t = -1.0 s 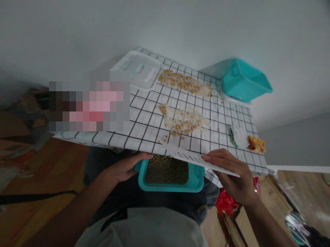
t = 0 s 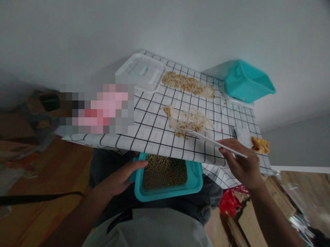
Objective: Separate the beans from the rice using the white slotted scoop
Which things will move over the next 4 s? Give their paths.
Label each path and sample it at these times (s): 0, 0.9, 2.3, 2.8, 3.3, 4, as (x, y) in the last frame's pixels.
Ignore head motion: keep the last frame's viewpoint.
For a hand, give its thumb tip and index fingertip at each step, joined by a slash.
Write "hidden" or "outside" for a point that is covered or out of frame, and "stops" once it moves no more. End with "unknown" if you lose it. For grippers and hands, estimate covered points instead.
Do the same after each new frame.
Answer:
white slotted scoop: (214, 144) (211, 168) (216, 152) (209, 162) (212, 167) (211, 171)
teal bin of green beans: (171, 173) (172, 176) (167, 178) stops
right hand: (222, 153)/(217, 146) (223, 177)/(217, 166) (221, 161)/(219, 154) (220, 171)/(214, 161) (222, 176)/(215, 165) (225, 182)/(218, 170)

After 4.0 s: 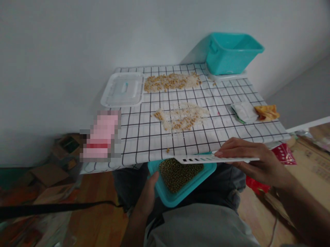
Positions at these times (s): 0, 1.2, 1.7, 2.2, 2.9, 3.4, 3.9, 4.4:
white slotted scoop: (214, 159) (200, 155) (226, 122) (225, 122) (225, 143) (231, 150) (230, 150) (223, 130)
teal bin of green beans: (181, 176) (182, 176) (182, 175) (188, 174) (194, 172) stops
left hand: (158, 170)/(164, 163) (157, 170)/(164, 165) (160, 168)/(164, 162) (166, 167)/(169, 160) (169, 164)/(175, 159) unknown
right hand: (232, 164)/(219, 156) (218, 156)/(206, 150) (235, 129)/(229, 124) (234, 130)/(228, 123) (240, 150)/(231, 143) (247, 157)/(237, 149) (245, 159)/(235, 151) (233, 136)/(225, 131)

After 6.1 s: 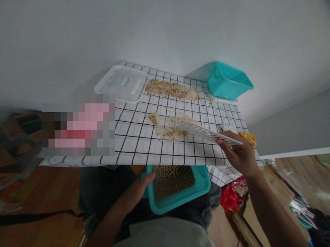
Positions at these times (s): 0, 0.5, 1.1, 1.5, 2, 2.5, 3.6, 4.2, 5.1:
white slotted scoop: (210, 134) (208, 141) (212, 149) (218, 150) (226, 161) (220, 177) (218, 158) (222, 169) (216, 168)
teal bin of green beans: (177, 184) (178, 184) (179, 185) (180, 185) (184, 185) stops
right hand: (217, 142)/(213, 136) (216, 151)/(211, 144) (218, 157)/(213, 151) (225, 159)/(222, 152) (235, 173)/(230, 165) (229, 186)/(225, 177) (227, 167)/(222, 160) (231, 176)/(226, 168) (227, 176)/(220, 167)

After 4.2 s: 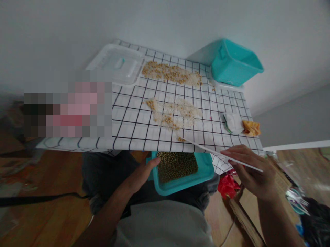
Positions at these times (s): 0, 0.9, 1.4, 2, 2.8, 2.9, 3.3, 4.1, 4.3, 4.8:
white slotted scoop: (221, 156) (214, 155) (215, 167) (211, 164) (210, 116) (213, 114) (202, 157) (211, 118) (204, 97) (200, 103)
teal bin of green beans: (181, 169) (180, 170) (180, 169) (177, 169) (174, 168) (174, 167) (176, 168) stops
left hand: (158, 157)/(165, 153) (157, 157)/(165, 154) (158, 156)/(164, 150) (154, 155)/(162, 152) (153, 153)/(161, 149) (153, 153)/(161, 148) (154, 153)/(162, 150) (155, 154)/(163, 149) (155, 154)/(164, 151) (155, 154)/(164, 151)
right hand: (230, 164)/(225, 155) (225, 163)/(219, 154) (229, 175)/(221, 164) (226, 173)/(217, 163) (219, 122)/(214, 118) (222, 122)/(217, 117) (222, 163)/(210, 153) (222, 124)/(216, 118) (214, 104)/(211, 100) (208, 108)/(205, 105)

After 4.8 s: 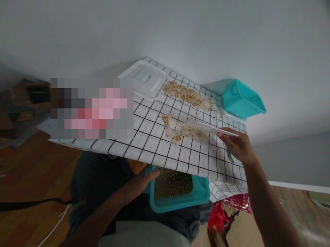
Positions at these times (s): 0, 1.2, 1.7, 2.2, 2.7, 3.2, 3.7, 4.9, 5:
white slotted scoop: (211, 130) (216, 142) (220, 151) (224, 164) (223, 182) (221, 172) (219, 177) (221, 181) (220, 182)
right hand: (219, 136)/(216, 132) (224, 151)/(220, 147) (227, 159)/(223, 154) (230, 173)/(227, 167) (232, 194)/(228, 185) (228, 182)/(225, 174) (227, 187)/(223, 179) (232, 191)/(227, 182) (232, 193)/(227, 184)

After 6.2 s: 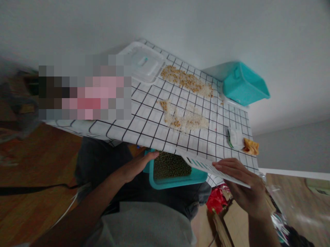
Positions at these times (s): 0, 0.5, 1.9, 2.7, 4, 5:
white slotted scoop: (211, 169) (214, 152) (211, 139) (219, 148) (210, 146) (214, 166)
right hand: (224, 178)/(217, 169) (221, 161)/(217, 152) (219, 147)/(214, 139) (224, 157)/(220, 149) (218, 155)/(212, 147) (223, 175)/(218, 166)

